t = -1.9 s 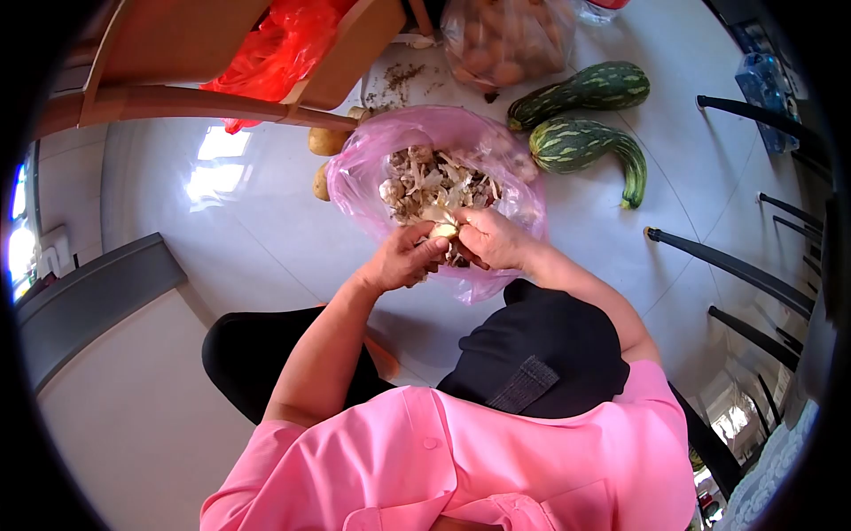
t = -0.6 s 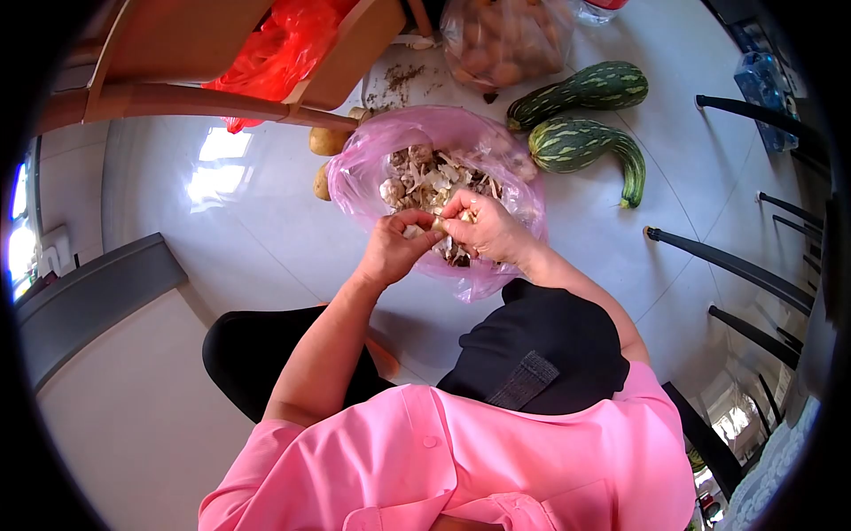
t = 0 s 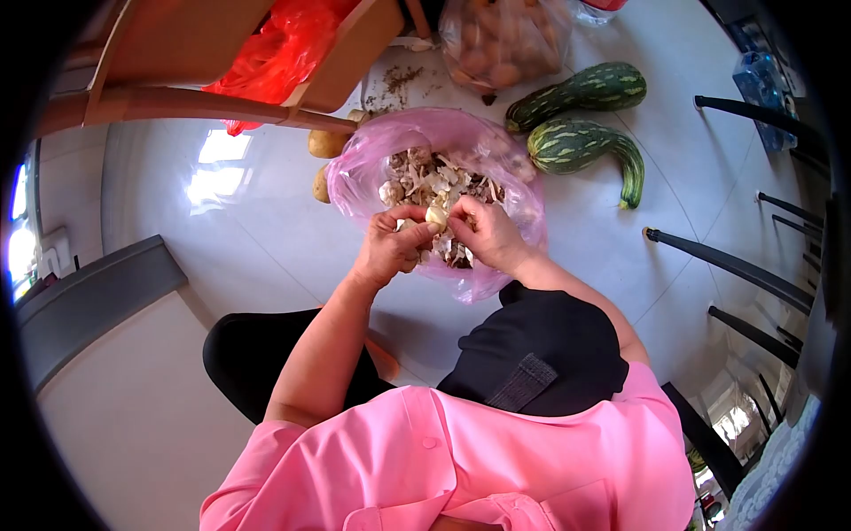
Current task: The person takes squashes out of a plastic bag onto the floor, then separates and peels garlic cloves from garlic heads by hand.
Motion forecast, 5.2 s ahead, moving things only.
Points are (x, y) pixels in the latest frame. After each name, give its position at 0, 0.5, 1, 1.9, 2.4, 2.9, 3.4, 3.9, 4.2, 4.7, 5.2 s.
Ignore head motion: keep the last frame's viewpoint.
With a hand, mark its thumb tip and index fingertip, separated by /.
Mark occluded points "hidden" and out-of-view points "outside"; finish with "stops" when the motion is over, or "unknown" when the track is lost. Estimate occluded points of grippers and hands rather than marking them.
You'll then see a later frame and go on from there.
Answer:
handful of unpeeled garlic cloves: (414, 258) (415, 262) (414, 257) (418, 248) (427, 259) (437, 239) (465, 237) (468, 232) (476, 237) (451, 254) (445, 261)
large peeled garlic clove: hidden hidden hidden hidden hidden hidden (604, 220) (582, 199) stops
handful of peeled garlic cloves: (472, 215) (470, 216) (469, 216) (466, 224) (464, 226) (476, 203) (591, 227) (581, 221) (573, 216) (462, 200) hidden
left hand: (431, 226)/(432, 224) (431, 218)/(435, 221) (424, 216)/(434, 227) (408, 200)/(439, 216) (443, 211)/(450, 207) (455, 226)/(448, 226) (486, 232)/(481, 230) (490, 224)/(486, 227) (503, 228)/(499, 235) (451, 210)/(454, 219) (439, 211)/(454, 224)
right hand: (450, 222)/(455, 219) (436, 222)/(436, 210) (440, 224)/(446, 222) (469, 185)/(439, 209) (465, 191)/(429, 207) (488, 175)/(456, 176) (604, 207)/(587, 217) (612, 221)/(615, 231) (586, 190)/(559, 194) (483, 194)/(449, 182) (457, 205)/(432, 204)

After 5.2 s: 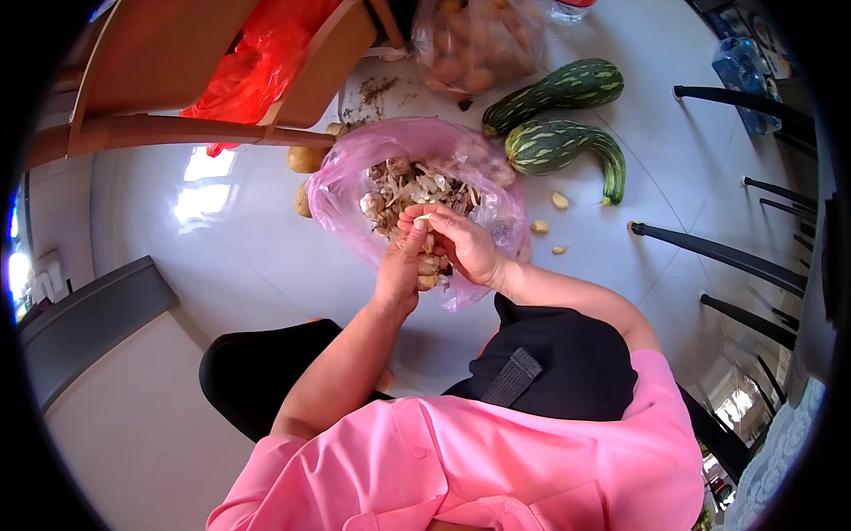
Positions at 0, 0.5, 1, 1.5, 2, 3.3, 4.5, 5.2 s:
handful of unpeeled garlic cloves: (427, 269) (418, 263) (406, 270) (405, 271) (401, 276) (406, 272) (414, 271) (403, 282)
cream garlic clove: (423, 219) (422, 222) (425, 227) (427, 232) (425, 238) (422, 236) (423, 227) (433, 250)
left hand: (418, 221)/(434, 233) (414, 223)/(430, 221) (416, 226)/(423, 232) (416, 227)/(424, 233) (416, 245)/(427, 235) (416, 236)/(424, 231) (423, 234)/(430, 213) (430, 253)/(435, 252)
right hand: (435, 214)/(411, 214) (429, 228)/(414, 207) (441, 226)/(438, 222) (443, 236)/(444, 230) (452, 221)/(452, 219) (443, 215)/(449, 213) (443, 229)/(450, 226) (452, 206)/(459, 205)

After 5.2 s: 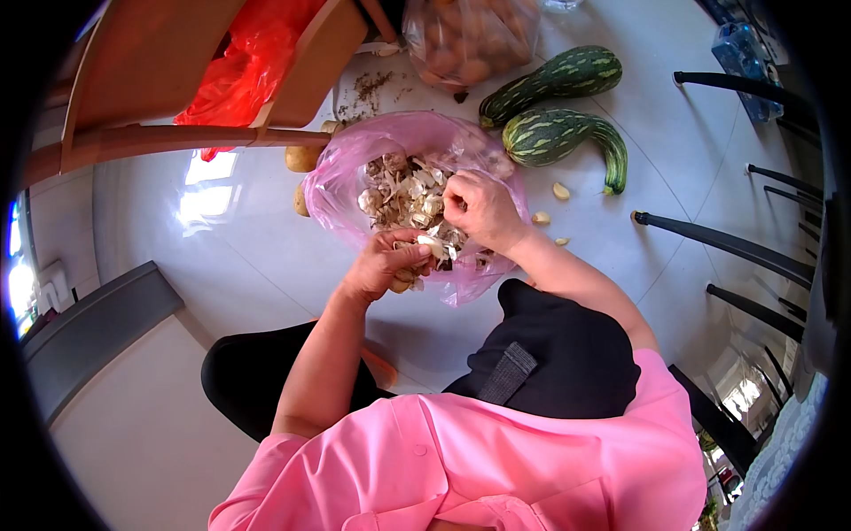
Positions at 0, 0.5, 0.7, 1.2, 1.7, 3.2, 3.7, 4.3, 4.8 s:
cream garlic clove: (431, 246) (425, 233) (420, 231) (411, 225) (406, 222) (421, 236) (409, 221) (421, 229) (414, 231)
left hand: (428, 249)/(433, 248) (429, 242)/(426, 235) (416, 236)/(420, 226) (414, 230)/(421, 228) (397, 228)/(410, 216) (409, 234)/(422, 237) (409, 229)/(415, 213) (417, 236)/(425, 232) (400, 221)/(421, 231)
right hand: (449, 200)/(456, 199) (425, 225)/(428, 224) (434, 215)/(439, 214) (423, 226)/(423, 220) (427, 222)/(429, 215) (428, 215)/(432, 208) (423, 224)/(429, 223) (429, 204)/(438, 203) (425, 217)/(422, 222)

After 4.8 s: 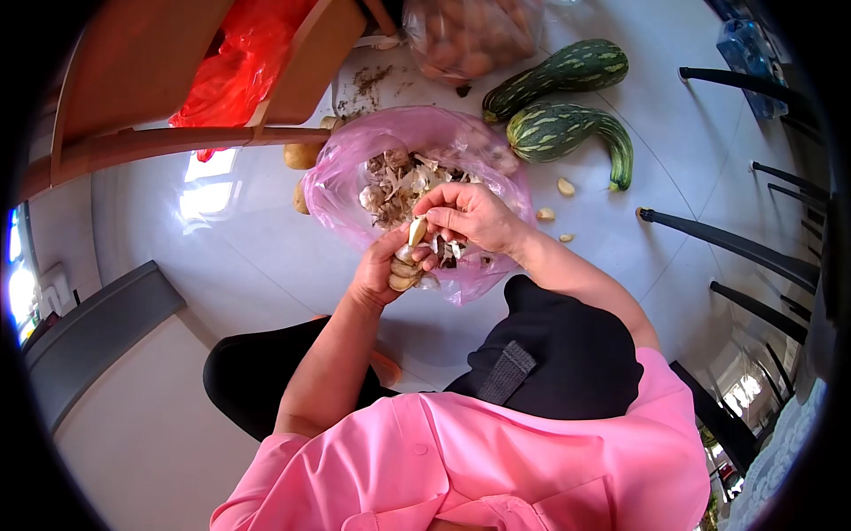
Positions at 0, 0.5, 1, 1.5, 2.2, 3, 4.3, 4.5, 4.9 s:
cream garlic clove: (418, 231) (418, 225) (412, 226) (414, 227) (419, 231) (417, 221) (448, 204) (443, 230) (445, 223)
papery garlic clove: hidden hidden hidden hidden hidden hidden (401, 244) (406, 243) (417, 212)
left hand: (403, 221)/(425, 230) (401, 216)/(423, 224) (394, 223)/(418, 231) (399, 217)/(418, 231) (410, 216)/(419, 233) (410, 221)/(418, 215) (391, 210)/(424, 217) (384, 207)/(418, 216) (405, 212)/(429, 210)
right hand: (429, 216)/(425, 221) (426, 220)/(435, 214) (438, 212)/(450, 210) (429, 227)/(433, 221) (431, 233)/(441, 226) (425, 227)/(420, 217) (435, 217)/(438, 202) (423, 254)/(425, 230) (428, 211)/(416, 222)

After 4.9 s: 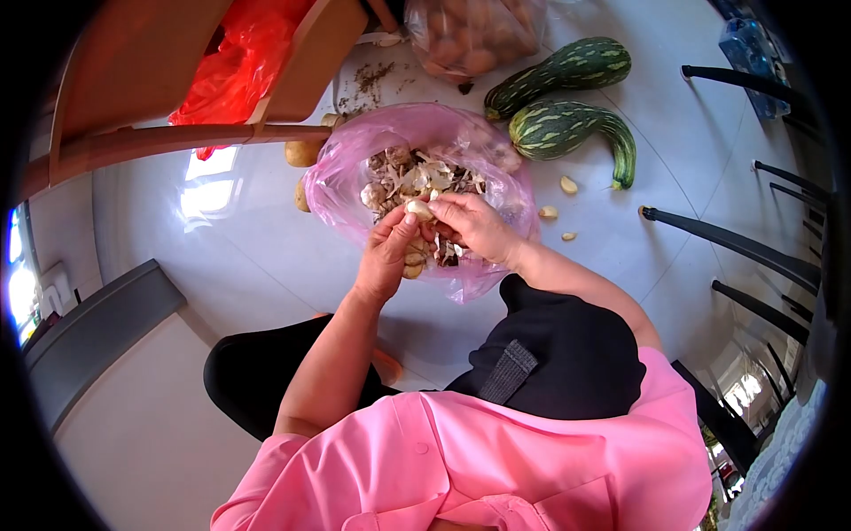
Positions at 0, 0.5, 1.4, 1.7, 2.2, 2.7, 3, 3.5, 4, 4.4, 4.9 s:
handful of unpeeled garlic cloves: (414, 260) (401, 252) (409, 268) (408, 272) (396, 261) (408, 265) (408, 267) (401, 248) (409, 263) (394, 242) (405, 247)
cream garlic clove: (448, 221) (451, 213) hidden hidden hidden (453, 228) (450, 232) (461, 208) (458, 208) (456, 208) (450, 217)
papery garlic clove: (419, 210) (405, 209) (424, 229) (426, 231) (401, 220) (416, 225) (418, 226) (425, 218) (419, 218) (412, 217) (421, 222)
left hand: (407, 210)/(431, 208) (393, 212)/(413, 210) (424, 229)/(426, 221) (424, 233)/(429, 224) (395, 219)/(410, 209) (413, 220)/(423, 216) (412, 222)/(423, 217) (418, 227)/(415, 204) (417, 223)/(417, 211) (405, 224)/(409, 212) (419, 234)/(420, 215)
right hand: (431, 209)/(418, 220) (433, 212)/(434, 206) (439, 233)/(447, 249) (439, 234)/(447, 255) (439, 220)/(439, 215) (433, 231)/(436, 227) (433, 232)/(440, 226) (437, 216)/(446, 213) (433, 216)/(434, 219) (433, 209)/(436, 203) (431, 224)/(434, 224)

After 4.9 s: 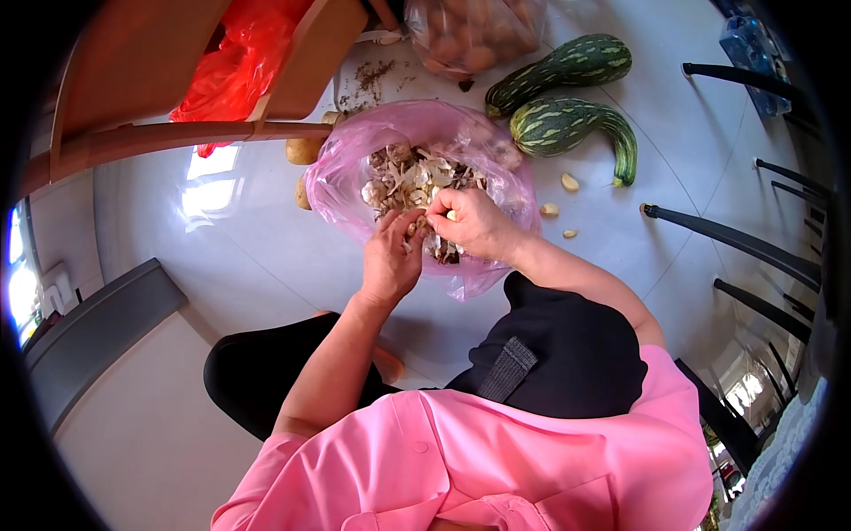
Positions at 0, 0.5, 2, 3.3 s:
handful of unpeeled garlic cloves: (406, 244) (394, 234) (389, 236) (401, 239)
right hand: (431, 221)/(435, 221) (454, 199)/(462, 198) (449, 203)/(453, 200) (434, 219)/(445, 218)

